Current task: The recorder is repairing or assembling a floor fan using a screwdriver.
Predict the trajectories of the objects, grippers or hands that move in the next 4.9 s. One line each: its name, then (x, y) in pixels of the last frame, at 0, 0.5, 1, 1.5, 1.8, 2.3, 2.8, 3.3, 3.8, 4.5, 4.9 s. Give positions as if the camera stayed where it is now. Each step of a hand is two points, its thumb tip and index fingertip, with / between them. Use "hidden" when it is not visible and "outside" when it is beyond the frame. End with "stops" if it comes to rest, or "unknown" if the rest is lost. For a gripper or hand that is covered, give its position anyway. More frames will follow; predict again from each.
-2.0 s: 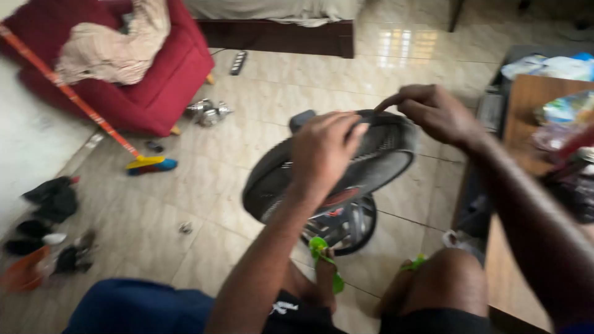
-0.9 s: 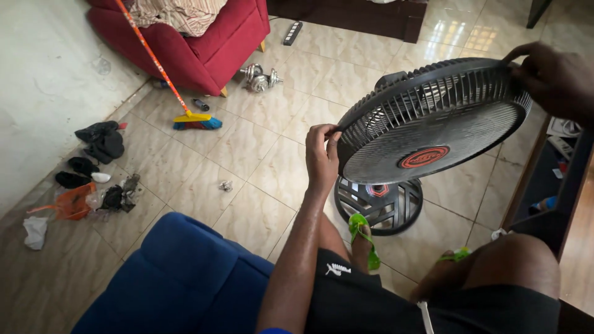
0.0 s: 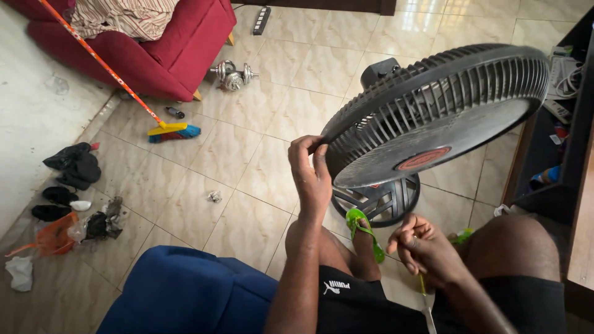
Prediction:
black floor fan: (427, 123) (433, 112) (432, 112) (448, 112) (449, 110) (457, 105) (460, 103) (462, 103) (460, 102) (460, 100) (463, 99)
yellow screwdriver: (422, 282) (423, 228) (408, 165) hidden hidden hidden hidden hidden hidden hidden hidden
left hand: (323, 144)/(319, 139) (341, 137)/(336, 133) (346, 152)/(341, 147) (410, 168)/(397, 166) (426, 174)/(413, 169) (429, 172)/(426, 143) (431, 175)/(446, 142) (430, 177)/(434, 145) (431, 181)/(427, 149) (433, 177)/(424, 150) (436, 173)/(426, 146)
right hand: (409, 228)/(407, 230) (400, 204)/(404, 201) (380, 162)/(389, 157) (427, 156)/(438, 154) (448, 155)/(460, 154) (459, 159)/(464, 157) (452, 153)/(455, 144) (450, 148)/(456, 142) (450, 146)/(455, 141) (448, 143)/(455, 143) (454, 145)/(458, 141)

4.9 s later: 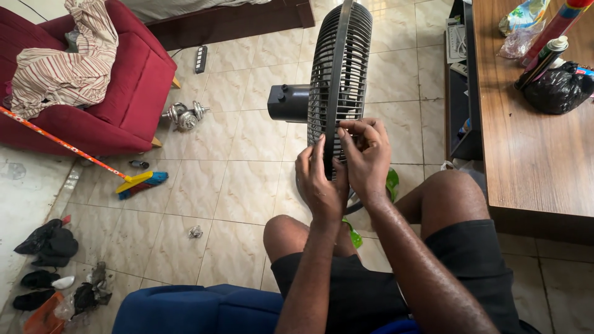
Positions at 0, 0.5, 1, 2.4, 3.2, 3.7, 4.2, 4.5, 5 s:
black floor fan: (335, 91) (335, 90) (335, 92) (333, 97) (336, 96) (338, 97) (346, 94) (351, 83) (352, 83)
yellow screwdriver: hidden hidden hidden (363, 174) (357, 175) (381, 136) (369, 135) (364, 133) (366, 130)
left hand: (335, 156)/(321, 136) (333, 142)/(320, 127) (333, 130)/(330, 123) (329, 130)/(325, 126) (327, 129)/(320, 126) (329, 128)/(322, 127) (331, 131)/(326, 126) (329, 128)/(326, 120) (329, 128)/(327, 120)
right hand: (342, 130)/(344, 125) (339, 128)/(340, 124) (349, 133)/(338, 126) (354, 128)/(335, 125) (350, 132)/(334, 126) (393, 125)/(383, 121) (397, 125)/(392, 126) (393, 127)/(382, 128) (390, 126)/(381, 124)

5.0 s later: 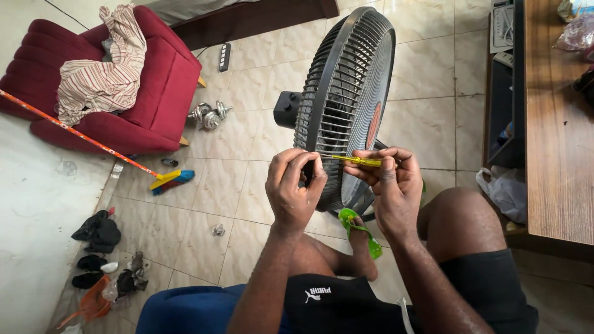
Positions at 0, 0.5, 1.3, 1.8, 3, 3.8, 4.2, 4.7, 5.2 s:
black floor fan: (343, 109) (340, 111) (331, 114) (319, 120) (314, 124) stops
yellow screwdriver: (362, 161) (360, 162) (356, 165) (349, 169) (350, 167) (352, 166) (353, 168) (355, 165) (357, 164)
left hand: (319, 161)/(314, 154) (317, 161)/(313, 156) (311, 164)/(306, 157) (307, 176)/(294, 160) (314, 174)/(303, 160) stops
right hand: (389, 158)/(380, 153) (386, 159)/(380, 153) (362, 170)/(360, 158) (357, 178)/(356, 164) (362, 173)/(356, 162) (364, 172)/(358, 164) (363, 173)/(364, 161) (363, 166)/(369, 157) (366, 163)/(370, 161)

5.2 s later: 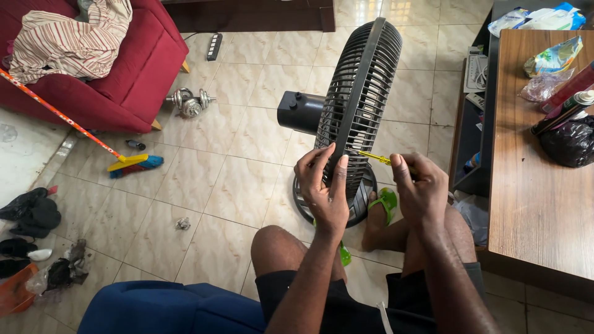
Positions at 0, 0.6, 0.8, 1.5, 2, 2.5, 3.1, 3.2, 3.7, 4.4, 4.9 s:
black floor fan: (354, 114) (354, 115) (355, 117) (357, 117) (355, 121) (354, 128) (355, 133) (356, 131) (351, 133) (347, 123) (331, 114)
yellow screwdriver: (381, 160) (387, 163) (386, 164) (388, 161) (386, 167) (383, 172) (383, 176) (384, 177) (404, 176) (366, 183) (357, 176)
left hand: (345, 160)/(336, 147) (346, 160)/(336, 147) (348, 161)/(337, 148) (347, 161)/(337, 148) (348, 169)/(333, 155) (344, 185)/(326, 176) (348, 196)/(324, 179) (346, 194)/(318, 179) (346, 203)/(295, 182) (347, 201)/(302, 178) (328, 189)/(286, 167)
right hand: (392, 159)/(393, 158) (391, 165)/(397, 158) (396, 166)/(396, 170) (392, 168)/(397, 160) (392, 167)/(395, 162) (390, 173)/(392, 171) (384, 175)/(391, 175) (385, 179)/(390, 175) (408, 187)/(401, 181) (360, 179)/(362, 161) (348, 173)/(348, 155)

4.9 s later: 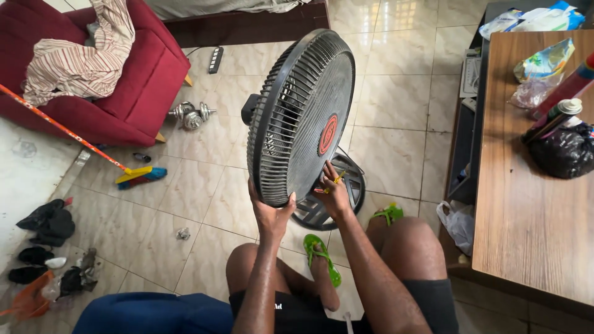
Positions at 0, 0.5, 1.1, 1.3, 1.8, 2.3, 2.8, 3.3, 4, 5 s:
yellow screwdriver: (334, 183) (335, 175) (334, 195) (332, 197) (330, 199) (327, 201) (325, 204) (308, 207) (326, 188) (324, 185)
left hand: (295, 197)/(252, 176) (291, 180)/(250, 160) (291, 194)/(253, 176) (285, 197)/(257, 181) (274, 196)/(269, 187) (276, 192)/(270, 185) (278, 190)/(270, 186) (282, 187)/(274, 185) (302, 183)/(294, 182) (303, 183)/(294, 181)
right hand: (324, 179)/(326, 161) (329, 168)/(331, 158) (329, 201)/(329, 195) (327, 202)/(326, 198) (326, 206)/(325, 200) (325, 210)/(323, 203) (323, 211)/(322, 206) (314, 215)/(312, 210) (336, 191)/(333, 187) (332, 188)/(330, 183)

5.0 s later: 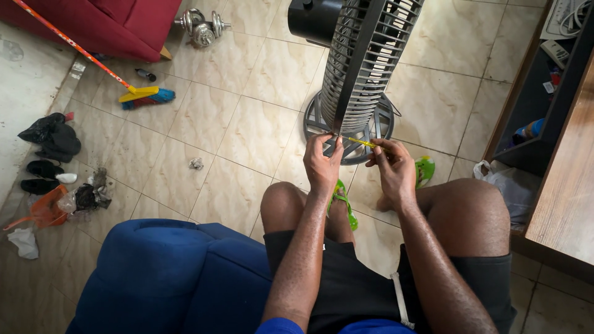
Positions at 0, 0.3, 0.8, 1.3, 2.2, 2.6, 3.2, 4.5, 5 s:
right hand: (376, 149)/(372, 142) (376, 148)/(372, 143) (375, 149)/(373, 143) (377, 141)/(380, 152) (373, 150)/(371, 146) (373, 150)/(370, 148) (374, 149)/(370, 147) (366, 151)/(373, 145) (365, 151)/(368, 146)

